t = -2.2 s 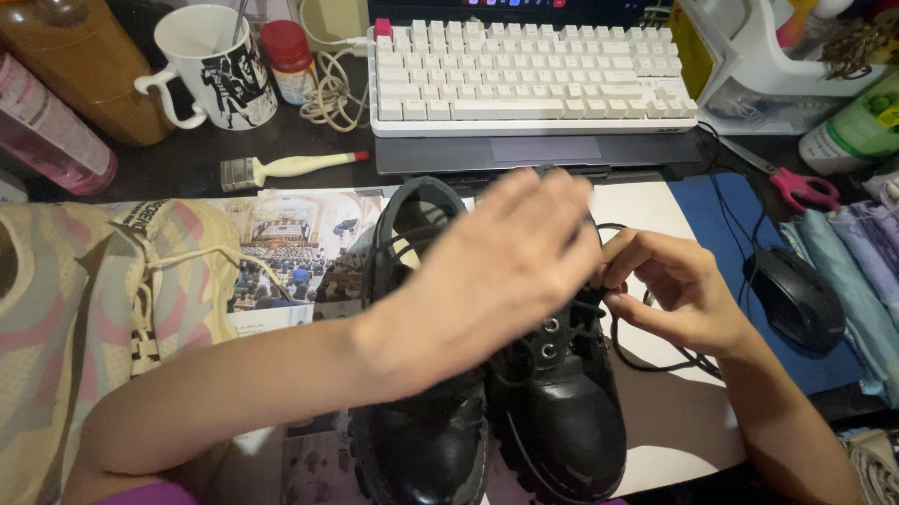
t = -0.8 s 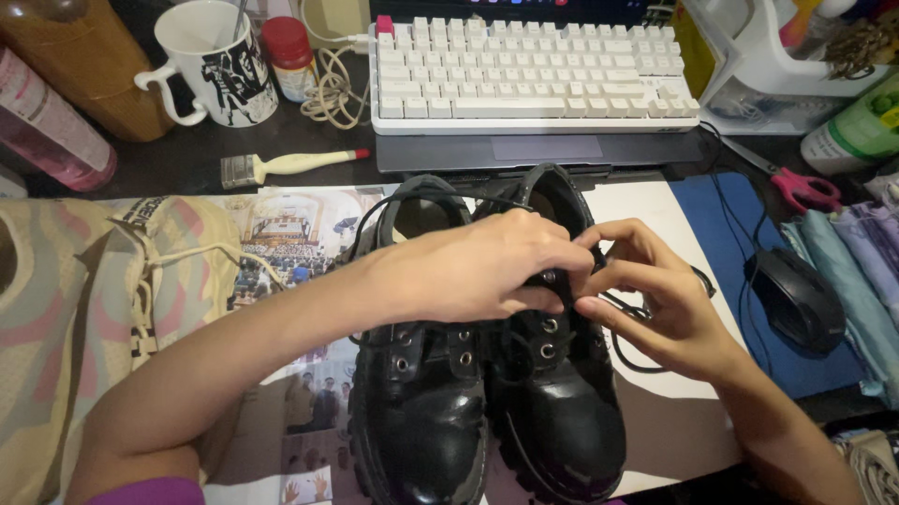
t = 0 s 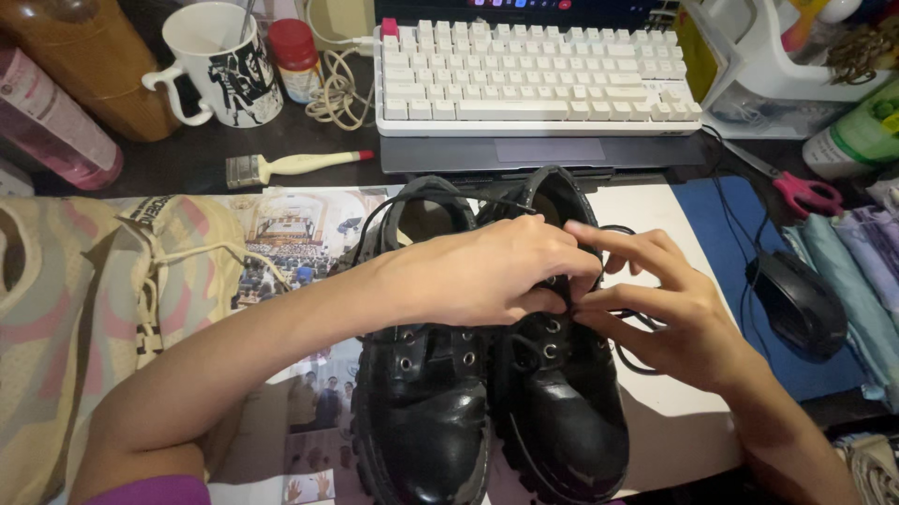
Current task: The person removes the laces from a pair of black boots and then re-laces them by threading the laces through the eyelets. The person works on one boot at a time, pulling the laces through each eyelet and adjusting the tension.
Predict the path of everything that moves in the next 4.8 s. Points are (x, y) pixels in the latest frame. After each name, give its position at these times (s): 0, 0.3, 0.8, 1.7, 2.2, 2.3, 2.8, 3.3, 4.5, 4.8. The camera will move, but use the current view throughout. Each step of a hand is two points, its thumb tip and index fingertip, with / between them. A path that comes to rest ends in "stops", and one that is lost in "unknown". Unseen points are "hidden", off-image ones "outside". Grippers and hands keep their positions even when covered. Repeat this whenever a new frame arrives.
black shoelace: (576, 304) (583, 300) (607, 287) (614, 253) (577, 303) (598, 294) (590, 304) (630, 297) (605, 302) (457, 197)
left hand: (556, 317)/(571, 296) (556, 321)/(566, 300) (552, 320)/(567, 298) (550, 314)/(565, 294) (550, 318)/(564, 295) (551, 318)/(563, 298) (552, 319)/(566, 294) (548, 319)/(559, 299) (594, 338)/(582, 315) (578, 335)/(573, 303)
right hand: (582, 327)/(584, 302) (598, 323)/(607, 301) (615, 305)/(617, 267) (637, 285)/(636, 226) (589, 317)/(595, 300) (611, 307)/(615, 294) (592, 323)/(593, 292) (679, 297)/(694, 302) (604, 317)/(596, 272) (617, 327)/(608, 299)

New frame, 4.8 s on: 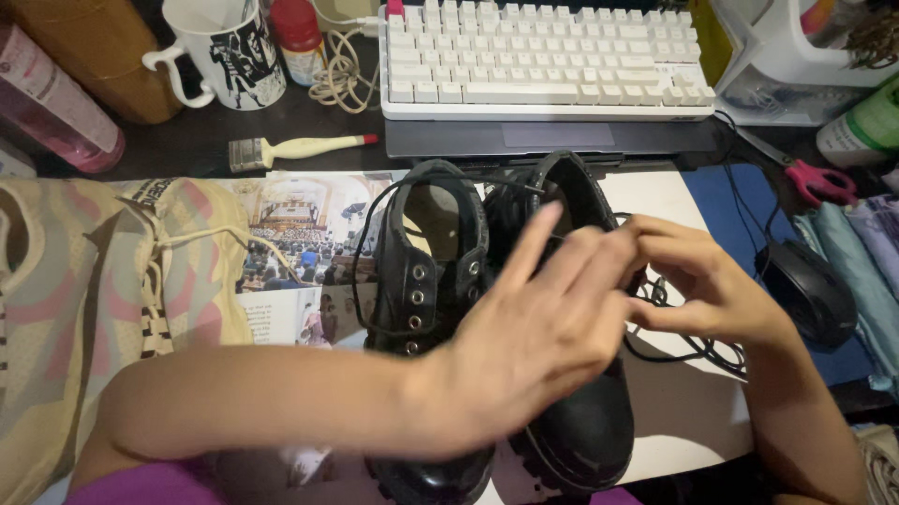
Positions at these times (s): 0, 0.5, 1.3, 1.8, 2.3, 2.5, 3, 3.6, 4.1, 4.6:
black shoelace: (471, 180) (450, 325) (409, 328) (438, 292) (449, 295) (449, 294) (579, 314) (569, 305) (455, 265) (455, 265)
left hand: (590, 321)/(586, 288) (591, 337)/(601, 300) (541, 311)/(553, 280) (562, 327)/(559, 309) (578, 317)/(591, 288) (572, 317)/(582, 293) (529, 315)/(539, 294) (518, 308)/(519, 294) (579, 322)/(593, 302) (583, 327)/(588, 315)
right hand: (628, 315)/(619, 286) (624, 321)/(623, 298) (616, 319)/(624, 307) (619, 321)/(616, 303) (620, 325)/(622, 298) (619, 325)/(625, 300) (612, 323)/(613, 307) (610, 322)/(614, 306) (623, 329)/(619, 293) (620, 329)/(625, 298)

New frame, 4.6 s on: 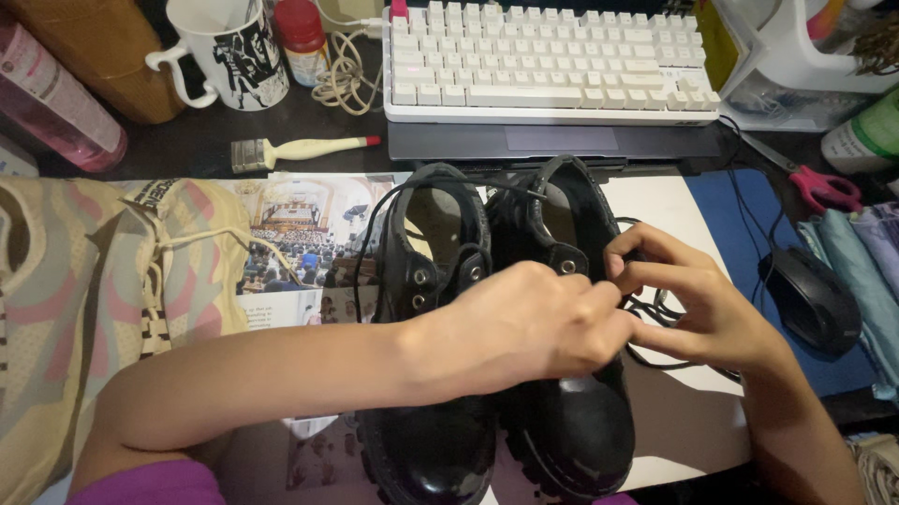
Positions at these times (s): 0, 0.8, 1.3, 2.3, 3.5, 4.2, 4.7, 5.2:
black shoelace: (457, 267) (461, 255) (462, 241) (622, 334) (643, 306) (650, 273) (592, 312) (668, 287)
left hand: (586, 331)/(590, 318) (551, 310)/(554, 291) (581, 294)/(593, 254) (553, 339)/(567, 320) (551, 328)/(566, 316) (550, 327)/(566, 315) (550, 327)/(585, 310) (550, 327)/(563, 313)
right hand: (623, 333)/(628, 301) (613, 326)/(622, 306) (608, 328)/(605, 309) (671, 341)/(667, 333) (680, 319)/(678, 303) (673, 280)/(682, 269) (594, 329)/(596, 297) (714, 224)/(717, 211)

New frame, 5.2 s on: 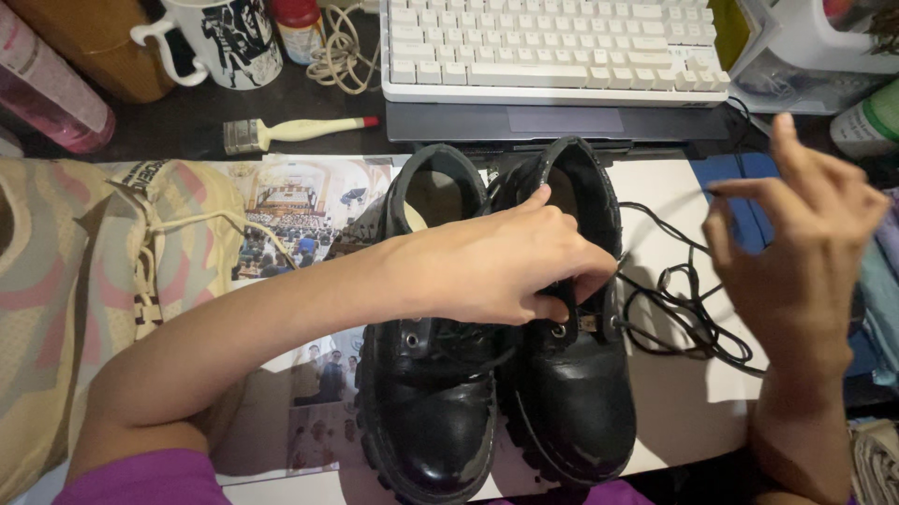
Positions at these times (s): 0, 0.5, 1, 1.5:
black shoelace: (674, 274) (639, 277) (668, 277) (638, 286)
right hand: (725, 209)/(730, 196) (636, 277)/(648, 272) (665, 266)/(663, 223) (609, 305)/(614, 290)

